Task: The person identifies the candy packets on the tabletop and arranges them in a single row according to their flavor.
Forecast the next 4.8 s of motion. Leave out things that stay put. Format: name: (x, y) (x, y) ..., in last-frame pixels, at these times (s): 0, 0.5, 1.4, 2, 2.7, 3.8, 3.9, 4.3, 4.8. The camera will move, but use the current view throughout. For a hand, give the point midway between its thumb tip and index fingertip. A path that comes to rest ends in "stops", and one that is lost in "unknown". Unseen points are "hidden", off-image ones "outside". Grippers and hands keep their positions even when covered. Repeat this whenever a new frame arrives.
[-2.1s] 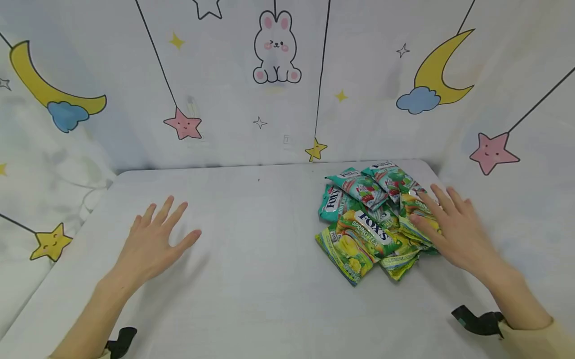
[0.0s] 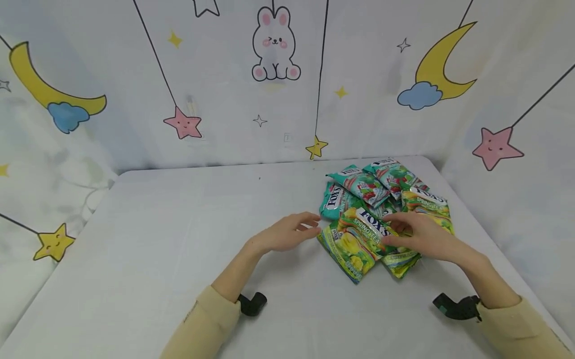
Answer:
yellow-green Fox's candy packet: (358, 239) (358, 239) (357, 240) (353, 237) (347, 236) (340, 227) (338, 226) (322, 221) (302, 221)
left hand: (323, 225) (328, 225) (330, 227) (330, 226) (330, 224) (320, 218) (317, 217) (304, 215) (283, 217)
right hand: (386, 233) (385, 233) (381, 233) (380, 228) (378, 221) (363, 217) (359, 216) (343, 214) (321, 210)

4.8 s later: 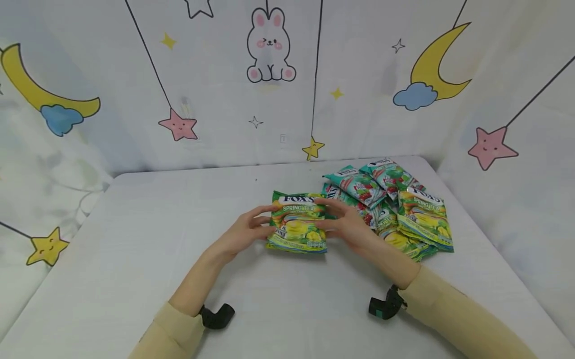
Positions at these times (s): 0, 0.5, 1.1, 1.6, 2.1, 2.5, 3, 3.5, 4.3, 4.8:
yellow-green Fox's candy packet: (298, 222) (275, 221) (248, 215) (234, 214) (221, 212) (212, 209) (203, 207) (198, 206) (193, 207) (191, 207)
left hand: (279, 218) (255, 218) (228, 213) (213, 213) (201, 210) (191, 208) (181, 207) (176, 207) (168, 208) (165, 208)
right hand: (318, 211) (295, 211) (267, 206) (252, 205) (240, 204) (232, 202) (223, 203) (217, 202) (213, 206) (210, 208)

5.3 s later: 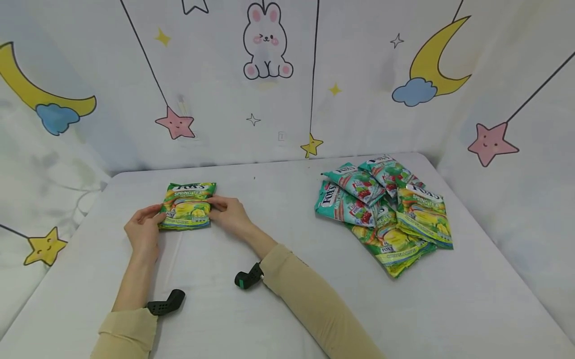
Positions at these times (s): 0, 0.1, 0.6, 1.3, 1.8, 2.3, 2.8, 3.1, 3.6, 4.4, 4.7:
left hand: (161, 207) (161, 208) (162, 208) (197, 183) (256, 177) (305, 178) (367, 188) (398, 197) (409, 200) (409, 208) (411, 209)
right hand: (206, 207) (207, 207) (206, 208) (246, 196) (294, 192) (367, 186) (436, 192) (452, 199) (451, 206) (444, 206) (443, 206)

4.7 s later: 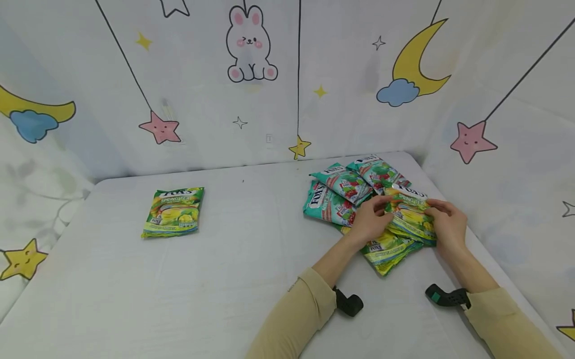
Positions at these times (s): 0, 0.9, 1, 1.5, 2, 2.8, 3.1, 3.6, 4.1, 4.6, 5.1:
yellow-green Fox's candy packet: (411, 212) (409, 214) (408, 213) (406, 211) (406, 209) (405, 207) (400, 206) (380, 204) (362, 201) (336, 201) (304, 203)
left hand: (397, 207) (398, 206) (398, 206) (397, 205) (395, 206) (393, 199) (388, 198) (367, 196) (350, 194) (321, 195) (286, 200)
right hand: (428, 204) (424, 202) (424, 201) (425, 198) (424, 197) (425, 195) (422, 195) (401, 195) (383, 191) (355, 190) (325, 192)

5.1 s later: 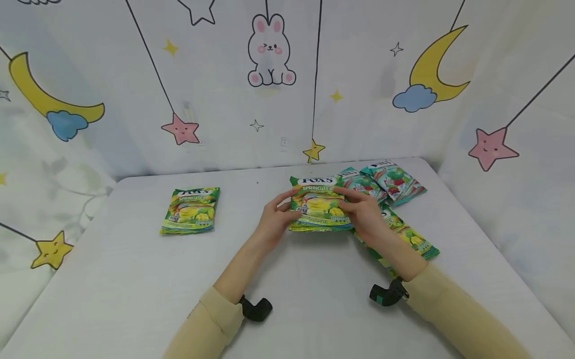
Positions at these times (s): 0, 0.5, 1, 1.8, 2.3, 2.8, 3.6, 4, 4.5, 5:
yellow-green Fox's candy packet: (191, 211) (191, 211) (191, 211) (191, 211) (191, 211) (178, 212) (164, 212) stops
yellow-green Fox's candy packet: (319, 204) (290, 210) (272, 209) (252, 205) (240, 206) (229, 206) (216, 207) (213, 207) stops
left hand: (301, 201) (273, 208) (254, 207) (230, 205) (217, 204) (203, 204) (187, 205) (185, 205) (185, 205) (198, 197)
right hand: (340, 195) (308, 202) (289, 204) (272, 199) (259, 200) (248, 200) (233, 199) (230, 199) (232, 202) (249, 201)

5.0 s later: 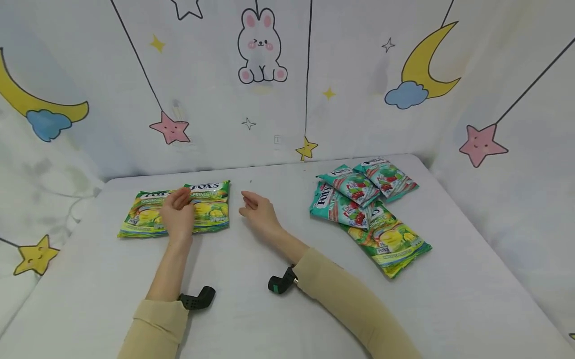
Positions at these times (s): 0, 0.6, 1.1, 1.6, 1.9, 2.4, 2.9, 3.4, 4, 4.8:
yellow-green Fox's candy packet: (386, 238) (386, 238) (386, 238) (386, 238) (386, 238) (386, 238) (388, 240) (390, 241) (397, 244) (411, 246)
left hand: (189, 198) (253, 200) (294, 221) (340, 236) (357, 237) (369, 237) (370, 244) (373, 243) (379, 244) (401, 253)
right hand: (242, 201) (277, 200) (307, 202) (357, 202) (377, 201) (394, 211) (392, 215) (392, 216) (398, 220) (420, 226)

